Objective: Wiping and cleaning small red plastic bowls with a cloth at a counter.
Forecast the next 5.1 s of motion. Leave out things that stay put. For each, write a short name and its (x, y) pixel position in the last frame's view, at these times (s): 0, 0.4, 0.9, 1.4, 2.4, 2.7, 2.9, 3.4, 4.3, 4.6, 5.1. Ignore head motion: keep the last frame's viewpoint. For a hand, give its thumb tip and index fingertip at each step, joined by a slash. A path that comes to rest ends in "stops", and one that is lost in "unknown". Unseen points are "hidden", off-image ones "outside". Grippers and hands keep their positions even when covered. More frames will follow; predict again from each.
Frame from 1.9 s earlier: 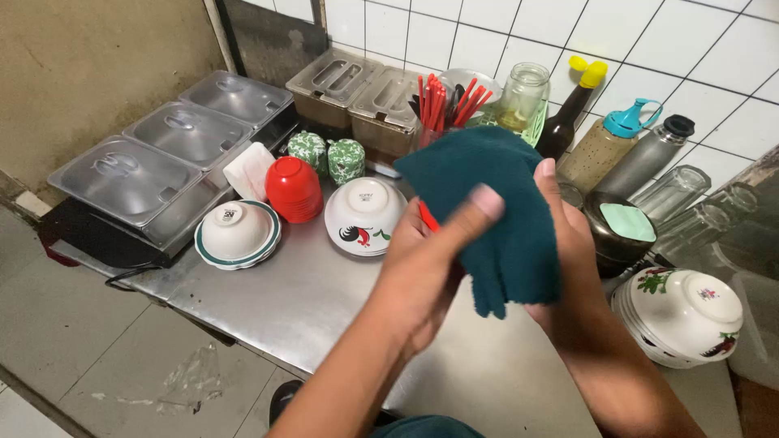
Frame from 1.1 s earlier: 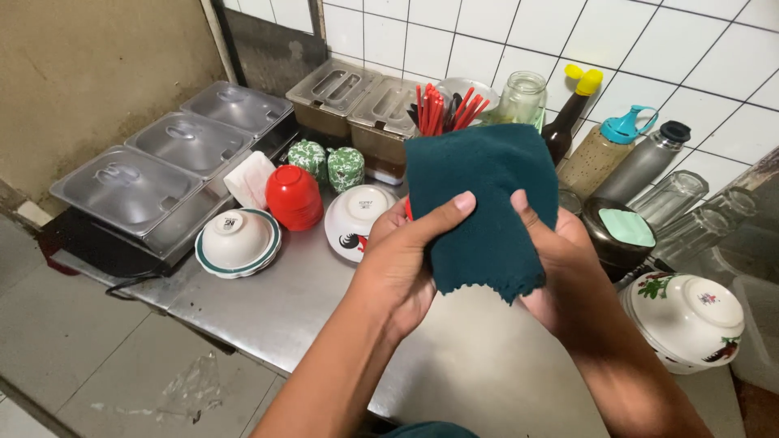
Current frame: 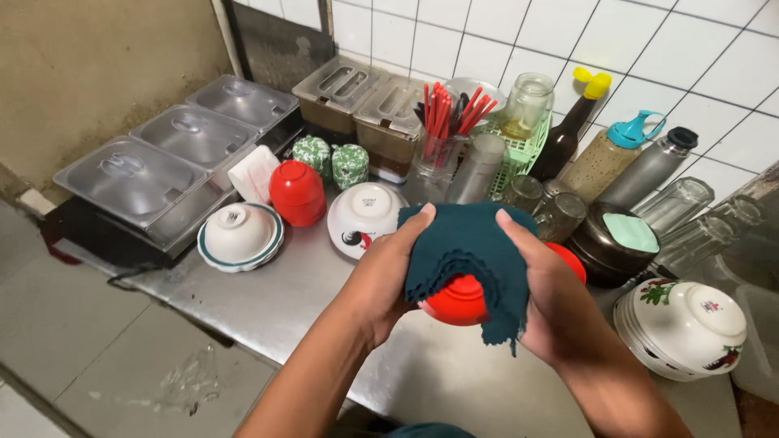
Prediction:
dark teal cloth: (472, 253) (447, 296) (540, 263) (451, 295) stops
small red plastic bowl: (458, 296) (417, 345) (350, 316) (347, 309) (313, 210) (289, 169) (298, 186) (298, 181) stops
small red plastic bowl: (568, 262) (568, 262) (568, 262) (568, 262) (568, 262) (568, 262) (568, 262) (568, 262) (548, 266) (537, 277) (555, 270)
small red plastic bowl: hidden (549, 277) (549, 277) (549, 277) (549, 277) (549, 277) (549, 277) (549, 277) (549, 277) (531, 283) (543, 277)
left hand: (427, 206)/(460, 230) (374, 259)/(425, 268) (313, 295)/(350, 284) (318, 277)/(347, 280) (319, 244)/(316, 185) (294, 195)/(290, 144) (297, 209)/(303, 165) (297, 206)/(303, 157) (328, 327)/(331, 320) (339, 310)/(343, 308) (363, 336)/(367, 335)
right hand: (506, 215)/(465, 220) (470, 267)/(449, 269) (519, 280)/(537, 264) (410, 381)/(395, 362) (358, 217)/(345, 225) (421, 256)/(402, 262) (445, 292)/(426, 296) (456, 313)/(440, 316) (532, 284)/(540, 285) (550, 280)/(548, 284) (544, 293)/(546, 289)

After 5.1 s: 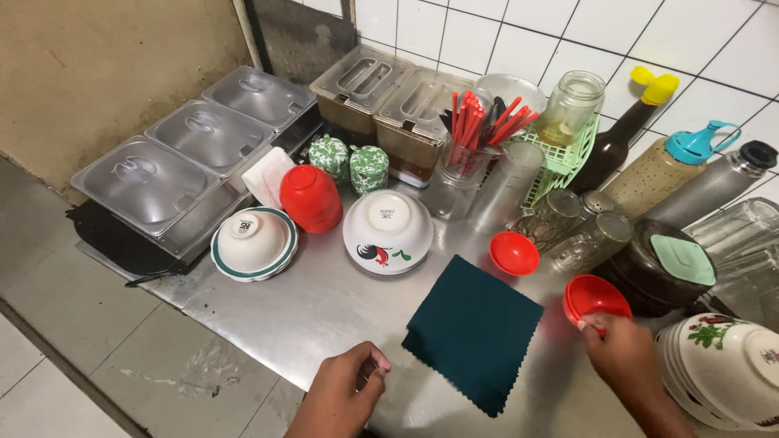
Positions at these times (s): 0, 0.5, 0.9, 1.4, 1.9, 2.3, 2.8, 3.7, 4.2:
small red plastic bowl: (599, 299) (602, 300) (608, 295) (644, 297) (654, 304) (657, 304) (656, 300) (433, 318) (381, 336)
left hand: (376, 377)/(381, 375) (372, 377)/(376, 376) (373, 382)/(377, 383) (378, 378)/(381, 379) (379, 385)/(384, 385) (381, 385)/(384, 385) (383, 378)/(386, 380) (396, 285)/(434, 288) (336, 301)/(389, 295)
right hand: (585, 326)/(587, 320) (598, 321)/(605, 309) (629, 315)/(635, 310) (675, 325)/(664, 314) (682, 335)/(666, 319) (691, 337)/(670, 318) (687, 338)/(670, 320) (451, 366)/(445, 359) (505, 315)/(526, 295)

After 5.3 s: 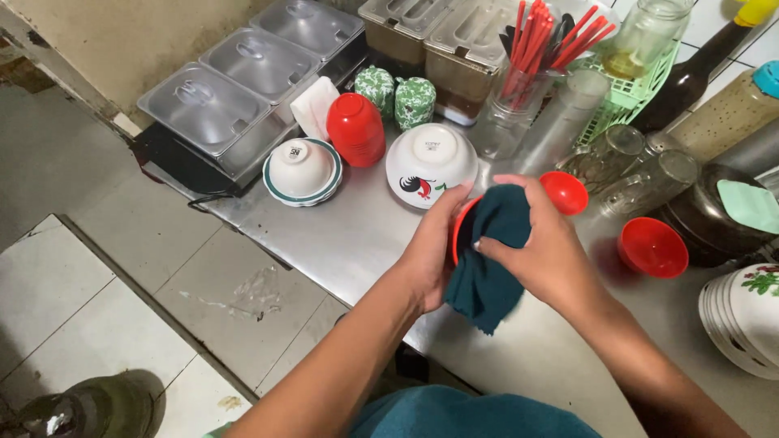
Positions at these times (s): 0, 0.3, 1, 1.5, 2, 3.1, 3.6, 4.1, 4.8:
dark teal cloth: (493, 255) (488, 213) (475, 183) (485, 211) (499, 206) (453, 172) (494, 190) (552, 135) (482, 267)
small red plastic bowl: (464, 231) (457, 186) (462, 149) (463, 144) (474, 165) (422, 187) (438, 158) (501, 140) (507, 127)
left hand: (464, 185)/(507, 207) (449, 168)/(489, 162) (446, 126)/(457, 121) (466, 140)/(458, 130) (462, 158)/(473, 154) (400, 148)/(427, 155) (452, 139)/(465, 154) (531, 118)/(502, 117) (560, 131)/(491, 96)
right hand: (479, 251)/(493, 183) (485, 200)/(525, 160) (483, 182)/(461, 156) (485, 170)/(467, 147) (504, 187)/(480, 186) (502, 133)/(461, 138) (459, 208)/(484, 159) (491, 193)/(480, 178) (508, 168)/(490, 146)

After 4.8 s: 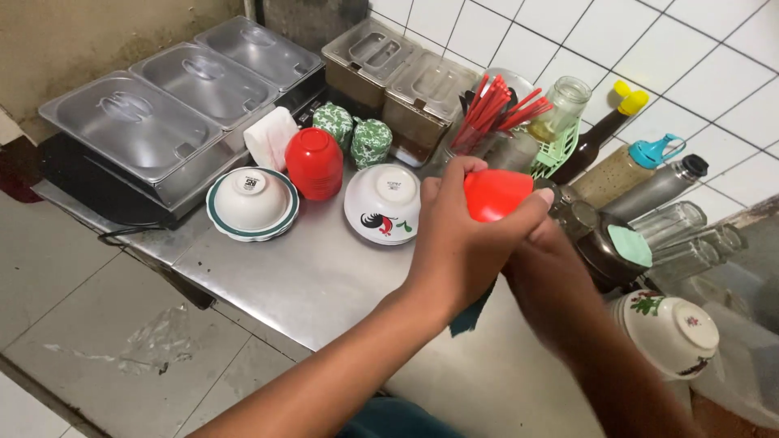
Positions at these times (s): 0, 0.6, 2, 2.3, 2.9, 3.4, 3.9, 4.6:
dark teal cloth: (472, 310) (447, 271) (450, 307) (446, 258) (466, 264) (448, 273) (459, 271) (545, 209)
small red plastic bowl: (497, 195) (439, 177) (446, 203) (431, 201) (444, 196) (410, 201) (390, 214) (403, 195)
left hand: (544, 204)/(479, 166) (466, 168)/(445, 156) (472, 201)/(431, 177) (435, 188)/(447, 197) (461, 189)/(433, 179) (408, 186)/(413, 200) (359, 175)/(375, 187) (348, 139)/(402, 152)
right hand: (496, 226)/(475, 205) (457, 225)/(424, 204) (470, 236)/(441, 236) (459, 239)/(430, 216) (474, 230)/(451, 223) (476, 242)/(456, 241) (516, 236)/(493, 229) (601, 174)/(573, 156)

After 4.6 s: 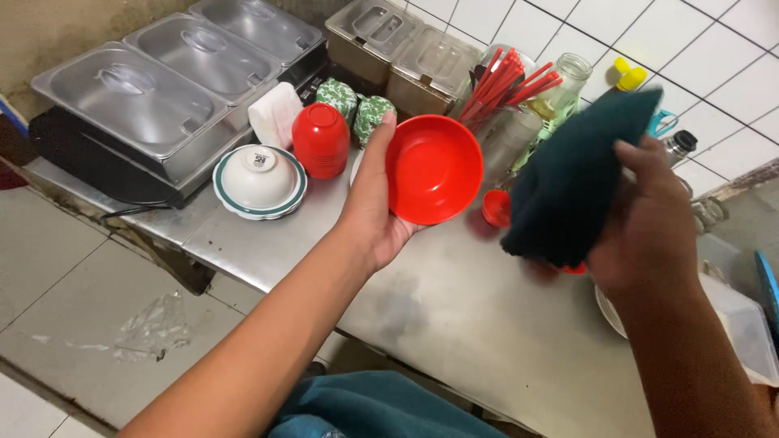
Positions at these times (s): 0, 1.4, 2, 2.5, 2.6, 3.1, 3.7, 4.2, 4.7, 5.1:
dark teal cloth: (572, 180) (501, 194) (530, 196) (538, 194) (504, 200) (497, 170) (507, 193) (462, 179) (465, 169) (469, 176)
small red plastic bowl: (432, 169) (474, 150) (494, 154) (515, 160) (513, 161) (503, 168) (491, 176) (428, 172) (425, 161) (432, 173)
left hand: (382, 112)/(429, 127) (495, 134)/(460, 116) (541, 160)/(479, 101) (565, 166)/(499, 93) (536, 156)/(501, 108) (587, 164)/(498, 88) (507, 71)/(519, 154) (412, 90)/(475, 119) (411, 83)/(477, 96) (419, 88)/(479, 105)
right hand: (632, 144)/(599, 129) (497, 168)/(470, 165) (539, 143)/(491, 136) (545, 126)/(489, 121) (541, 147)/(483, 137) (516, 143)/(500, 134) (551, 117)/(498, 98) (493, 137)/(465, 121) (498, 143)/(473, 122) (501, 137)/(469, 117)

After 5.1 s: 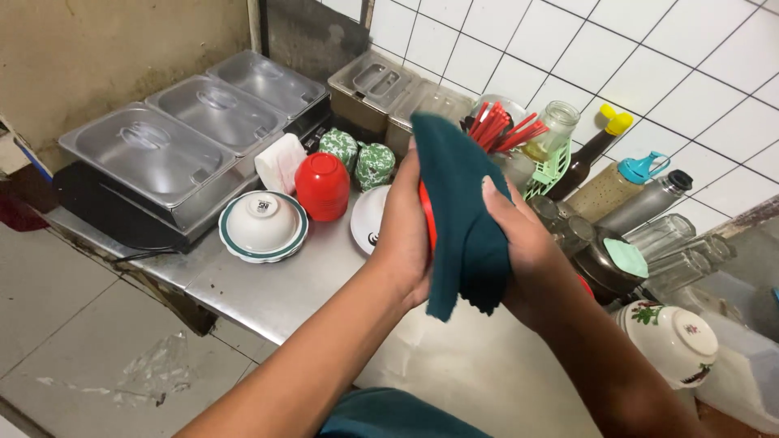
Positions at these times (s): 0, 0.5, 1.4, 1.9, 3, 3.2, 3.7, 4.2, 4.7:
dark teal cloth: (463, 219) (464, 236) (453, 275) (501, 285) (463, 297) (464, 273) (461, 254) (479, 287) (484, 275)
small red plastic bowl: (427, 217) (421, 218) (460, 241) (485, 256) (465, 251) (444, 227) (443, 200) (461, 234) (380, 191)
left hand: (412, 142)/(469, 155) (410, 162)/(467, 178) (383, 190)/(477, 213) (532, 303)/(495, 179) (503, 237)/(502, 162) (420, 139)/(394, 131) (486, 193)/(448, 129) (441, 225)/(442, 192) (351, 190)/(360, 172)
right hand: (488, 184)/(462, 165) (492, 205)/(463, 182) (443, 263)/(439, 215) (452, 198)/(446, 162) (478, 180)/(435, 171) (450, 189)/(418, 177) (454, 187)/(413, 190) (475, 212)/(451, 209) (478, 238)/(462, 229)

